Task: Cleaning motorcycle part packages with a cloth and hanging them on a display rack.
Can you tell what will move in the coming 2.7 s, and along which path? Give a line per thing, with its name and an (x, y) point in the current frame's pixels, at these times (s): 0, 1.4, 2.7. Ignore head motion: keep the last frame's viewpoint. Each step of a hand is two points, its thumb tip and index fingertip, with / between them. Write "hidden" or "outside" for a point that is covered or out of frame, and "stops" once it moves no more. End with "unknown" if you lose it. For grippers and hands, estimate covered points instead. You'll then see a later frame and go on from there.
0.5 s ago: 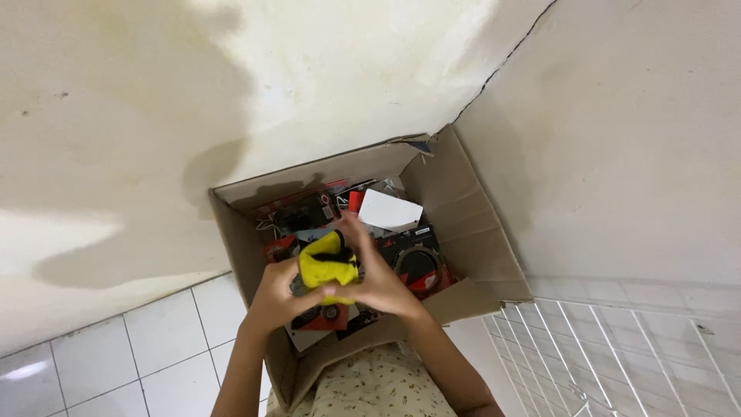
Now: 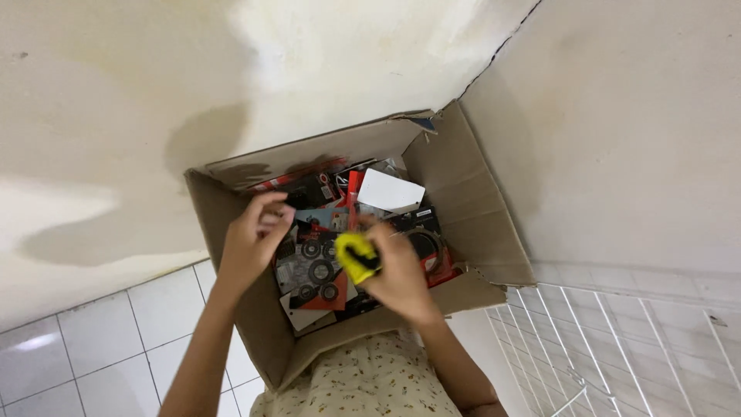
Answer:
yellow and black cloth: (358, 257) (347, 295) (336, 314)
package of black ring seals: (317, 273) (322, 271) (349, 233)
left hand: (291, 218)/(286, 198) (321, 238)/(323, 227) (364, 198)/(370, 196)
right hand: (353, 266)/(365, 245) (365, 305)/(352, 275) (350, 327)/(342, 293)

